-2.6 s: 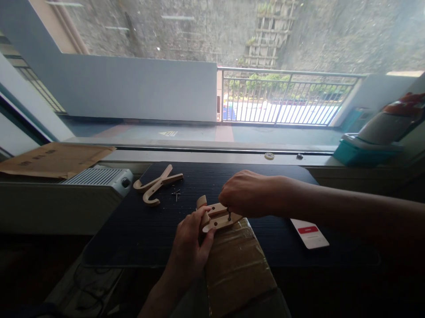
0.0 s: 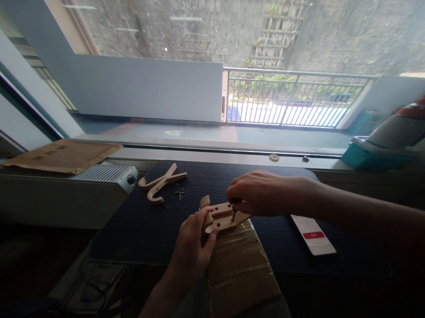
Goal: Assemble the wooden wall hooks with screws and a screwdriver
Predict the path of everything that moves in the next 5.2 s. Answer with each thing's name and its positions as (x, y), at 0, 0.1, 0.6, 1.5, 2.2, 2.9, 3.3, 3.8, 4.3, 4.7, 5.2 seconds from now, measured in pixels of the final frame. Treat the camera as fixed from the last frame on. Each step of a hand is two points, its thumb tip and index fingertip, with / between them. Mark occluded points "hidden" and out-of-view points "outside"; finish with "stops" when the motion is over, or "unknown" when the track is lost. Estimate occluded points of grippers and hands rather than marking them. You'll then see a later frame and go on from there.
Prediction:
right hand: (241, 205)/(242, 209) (241, 206)/(242, 209) (241, 204)/(241, 207) (240, 208)/(240, 212) (242, 207)/(239, 209) (233, 203)/(237, 202) (244, 206)/(240, 210) (235, 204)/(242, 206) (238, 208)/(240, 210) (244, 207)/(239, 205) (243, 204)/(248, 208)

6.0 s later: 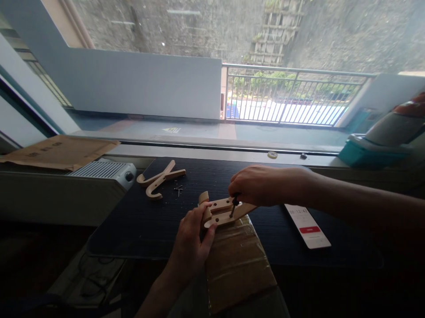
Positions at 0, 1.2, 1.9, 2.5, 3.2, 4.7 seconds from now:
right hand: (242, 200)/(240, 204) (227, 194)/(235, 197) (243, 205)/(243, 210) (239, 201)/(237, 199) (238, 200)/(239, 203) (245, 202)/(247, 206)

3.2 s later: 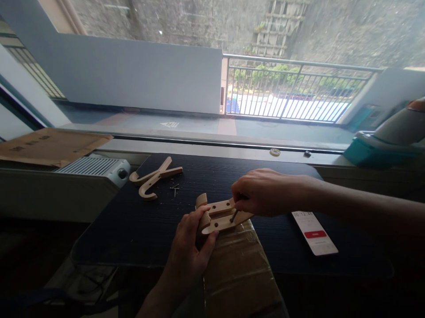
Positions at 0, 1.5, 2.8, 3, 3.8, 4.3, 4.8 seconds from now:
black-handled screwdriver: (236, 210) (239, 211) (248, 214) (246, 216) (235, 221) (233, 222) (232, 223)
wooden double hook assembly: (221, 216) (221, 217) (221, 226) stops
left hand: (213, 231)/(209, 208) (212, 231)/(208, 208) (210, 247)/(206, 224) stops
right hand: (240, 205)/(241, 207) (249, 208)/(251, 212) (257, 218)/(259, 223) (258, 221)/(257, 224) (258, 222)/(242, 229) (259, 224)/(246, 230) (256, 223)/(245, 232)

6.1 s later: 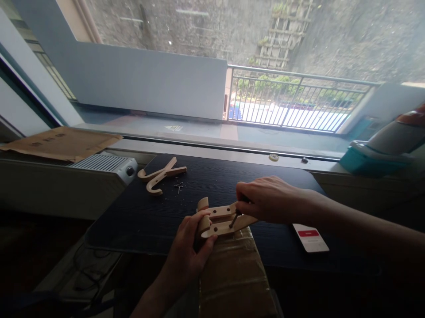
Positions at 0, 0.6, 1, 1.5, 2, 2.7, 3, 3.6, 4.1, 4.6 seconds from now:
right hand: (238, 204)/(245, 206) (241, 212)/(245, 217) (243, 213)/(242, 212) (239, 206)/(249, 211) (249, 213)/(247, 223) (245, 211)/(246, 212) (246, 213)/(247, 221) (246, 212)/(246, 217) (240, 207)/(242, 210) (253, 211)/(248, 219)

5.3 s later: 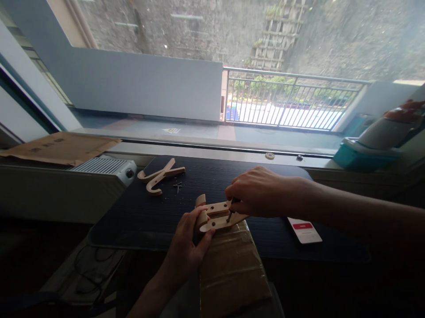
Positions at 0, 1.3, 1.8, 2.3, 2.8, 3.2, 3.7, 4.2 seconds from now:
black-handled screwdriver: (231, 210) (233, 209) (235, 209) (233, 206) (235, 206) (234, 205) (265, 202) (258, 207)
left hand: (210, 228)/(206, 208) (210, 229)/(206, 209) (210, 229)/(206, 208) (211, 229)/(206, 208) (211, 229)/(206, 208) (211, 229)/(206, 208) (209, 231)/(199, 205) (209, 231)/(195, 202)
right hand: (236, 205)/(243, 207) (242, 204)/(242, 211) (238, 205)/(240, 202) (241, 203)/(243, 207) (245, 204)/(243, 209) (236, 201)/(242, 205) (265, 209)/(261, 204) (252, 213)/(247, 202)

